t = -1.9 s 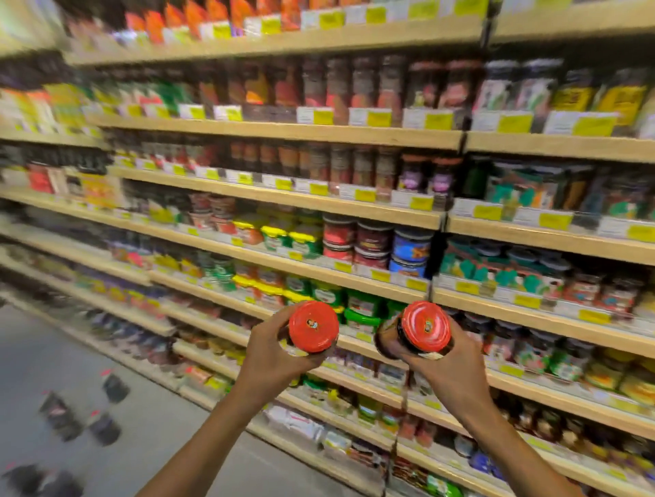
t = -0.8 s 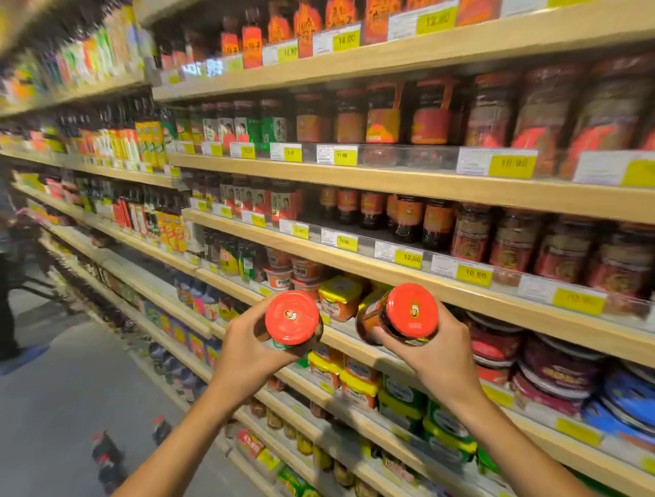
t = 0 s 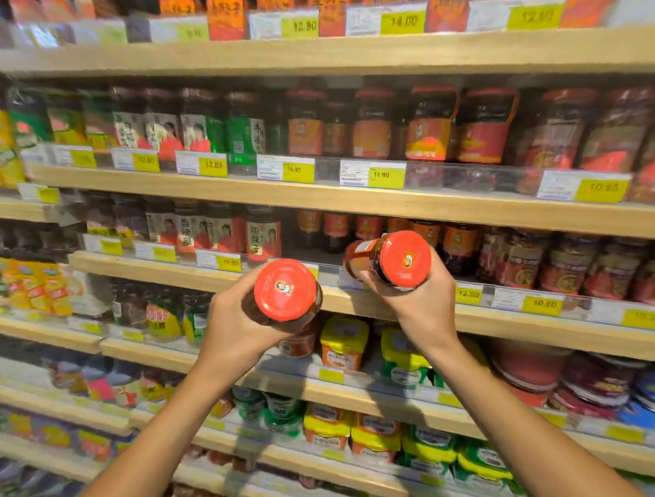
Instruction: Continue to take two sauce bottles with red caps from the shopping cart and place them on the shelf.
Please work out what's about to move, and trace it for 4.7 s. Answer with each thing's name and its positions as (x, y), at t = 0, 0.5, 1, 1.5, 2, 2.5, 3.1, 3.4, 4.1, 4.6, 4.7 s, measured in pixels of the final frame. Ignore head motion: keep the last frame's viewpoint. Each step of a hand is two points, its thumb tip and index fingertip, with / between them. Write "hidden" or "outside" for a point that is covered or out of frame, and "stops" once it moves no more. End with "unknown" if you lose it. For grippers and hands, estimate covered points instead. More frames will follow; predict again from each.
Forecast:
red-capped chili sauce jar with orange label: (391, 259) (374, 242) (357, 237) stops
red-capped chili sauce jar with orange label: (288, 294) (268, 274) (266, 265) (262, 262) (281, 250) (302, 239) (317, 229) (313, 234) stops
left hand: (318, 327)/(292, 271) (292, 305)/(273, 251) (286, 293)/(269, 243) (284, 288)/(267, 239) (302, 271)/(284, 228) (318, 256)/(296, 215) (330, 238)/(306, 235) (330, 225)/(296, 243) (297, 285)/(295, 254) (420, 360)/(428, 323) (463, 387)/(472, 345)
right hand: (362, 274)/(395, 244) (346, 255)/(376, 229) (338, 240)/(371, 259) (336, 230)/(369, 252) (345, 281)/(377, 242) (352, 308)/(376, 262) (351, 299)/(374, 252) (353, 307)/(373, 264) (365, 330)/(383, 290) (471, 389)/(495, 342) (521, 416)/(545, 365)

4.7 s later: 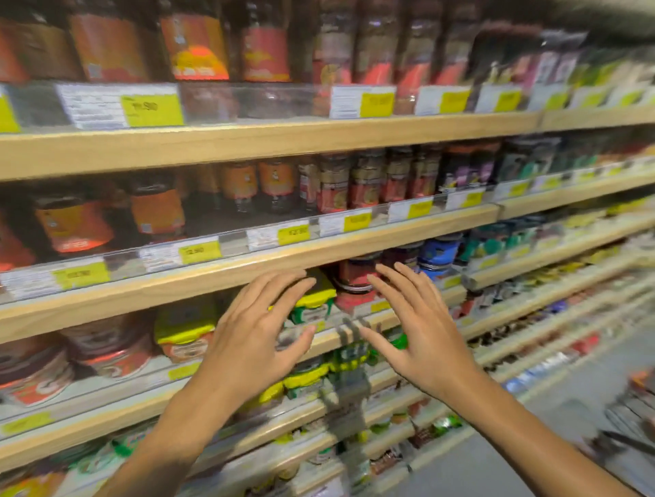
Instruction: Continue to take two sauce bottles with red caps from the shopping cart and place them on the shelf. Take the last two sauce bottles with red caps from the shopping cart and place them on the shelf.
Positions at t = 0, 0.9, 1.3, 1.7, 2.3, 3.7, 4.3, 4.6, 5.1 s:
left hand: (313, 325)/(311, 282) outside outside outside outside outside outside outside outside
right hand: (362, 326)/(369, 274) outside outside outside outside outside outside outside outside

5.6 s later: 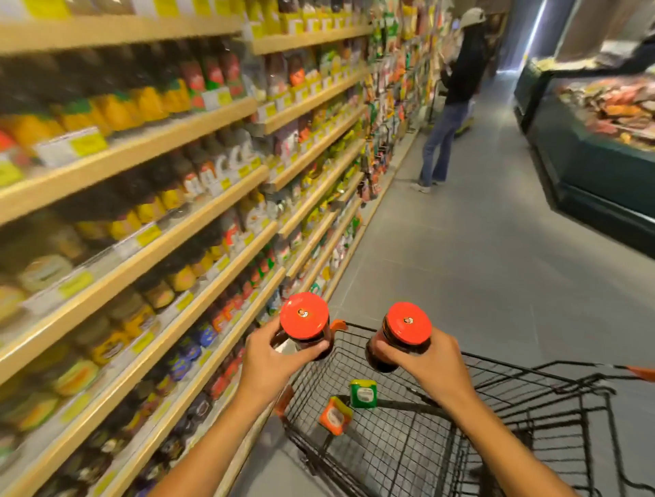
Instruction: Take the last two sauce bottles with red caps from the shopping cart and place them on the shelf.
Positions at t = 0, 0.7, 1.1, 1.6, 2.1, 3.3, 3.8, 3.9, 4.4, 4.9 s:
red-capped chili sauce jar with red label: (401, 333) outside hidden hidden hidden hidden hidden hidden hidden hidden
red-capped chili sauce jar with red and yellow label: (307, 323) outside hidden hidden hidden hidden hidden hidden hidden hidden
left hand: (329, 347)/(311, 321) outside unknown
right hand: (379, 350)/(394, 332) outside unknown

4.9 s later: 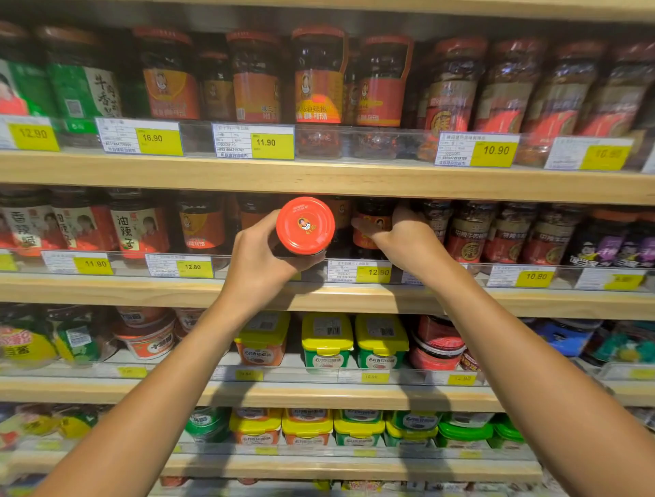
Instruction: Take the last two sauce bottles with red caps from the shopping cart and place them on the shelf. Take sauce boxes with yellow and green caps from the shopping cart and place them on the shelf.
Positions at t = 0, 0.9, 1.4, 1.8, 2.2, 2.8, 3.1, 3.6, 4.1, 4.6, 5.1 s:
red-capped chili sauce jar with red and yellow label: (304, 229) (320, 224) (322, 225) (322, 225) (322, 225) hidden hidden hidden hidden hidden hidden
left hand: (326, 255)/(309, 213) (340, 229)/(309, 234) (322, 240)/(290, 237) (282, 301)/(279, 261) (370, 356)/(371, 314) outside unknown
right hand: (354, 219)/(385, 215) (389, 262)/(413, 217) (390, 268)/(405, 226) (387, 302)/(396, 261) (453, 369)/(467, 322) outside unknown

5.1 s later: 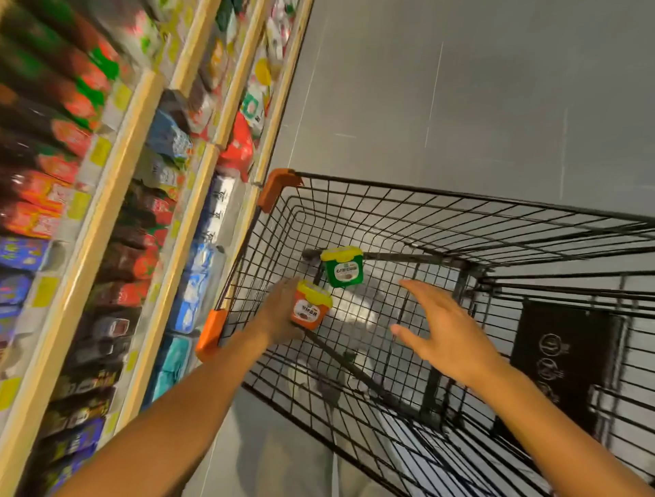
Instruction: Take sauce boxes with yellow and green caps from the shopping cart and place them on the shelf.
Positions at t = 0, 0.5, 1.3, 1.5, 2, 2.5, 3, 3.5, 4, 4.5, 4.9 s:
orange sauce tub with yellow lid: (309, 305) (310, 307) (307, 305) (305, 303) (294, 293) (182, 281) hidden hidden hidden hidden hidden
green sauce tub with yellow lid: (344, 267) (344, 267) (344, 267) (343, 266) (354, 273) (377, 256) hidden hidden hidden hidden hidden
left hand: (302, 333)/(300, 281) (307, 324)/(309, 281) (297, 331)/(300, 278) (297, 328)/(297, 275) (287, 324)/(284, 266) (200, 344)/(152, 214) unknown
right hand: (393, 325)/(403, 274) (377, 320)/(386, 280) (359, 300)/(357, 244) (350, 296)/(350, 245) (358, 296)/(361, 253) (376, 314)/(401, 210) unknown

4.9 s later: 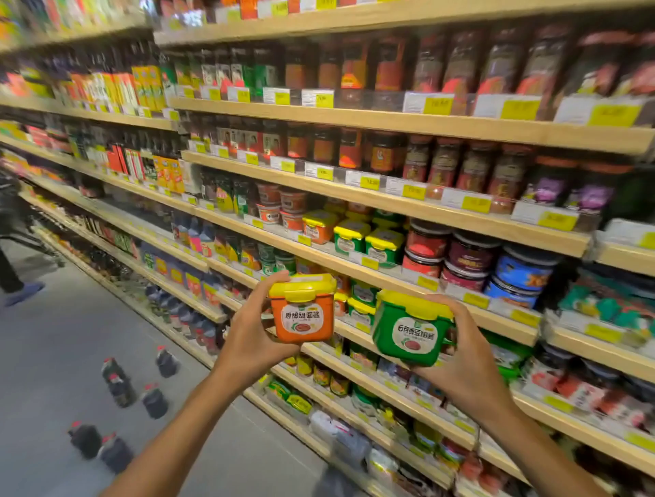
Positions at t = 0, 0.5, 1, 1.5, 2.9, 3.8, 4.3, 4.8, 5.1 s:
orange sauce tub with yellow lid: (303, 308) (283, 243) (283, 223) (288, 226) (292, 230) (297, 235) (292, 238) stops
green sauce tub with yellow lid: (411, 328) (359, 250) (345, 235) (340, 228) (351, 217) (352, 216) (347, 215) (335, 213) (335, 213)
left hand: (301, 346)/(292, 277) (283, 270)/(277, 221) (279, 244)/(280, 203) (282, 247)/(285, 207) (288, 249)/(290, 212) (293, 256)/(296, 218) (289, 258)/(291, 221) (287, 257)/(289, 218) (287, 253)/(289, 216)
right hand: (401, 367)/(426, 303) (347, 273)/(371, 231) (336, 252)/(358, 221) (337, 244)/(355, 214) (340, 231)/(366, 220) (342, 224)/(356, 225) (340, 222)/(350, 225) (338, 235)/(362, 213) (296, 242)/(318, 216)

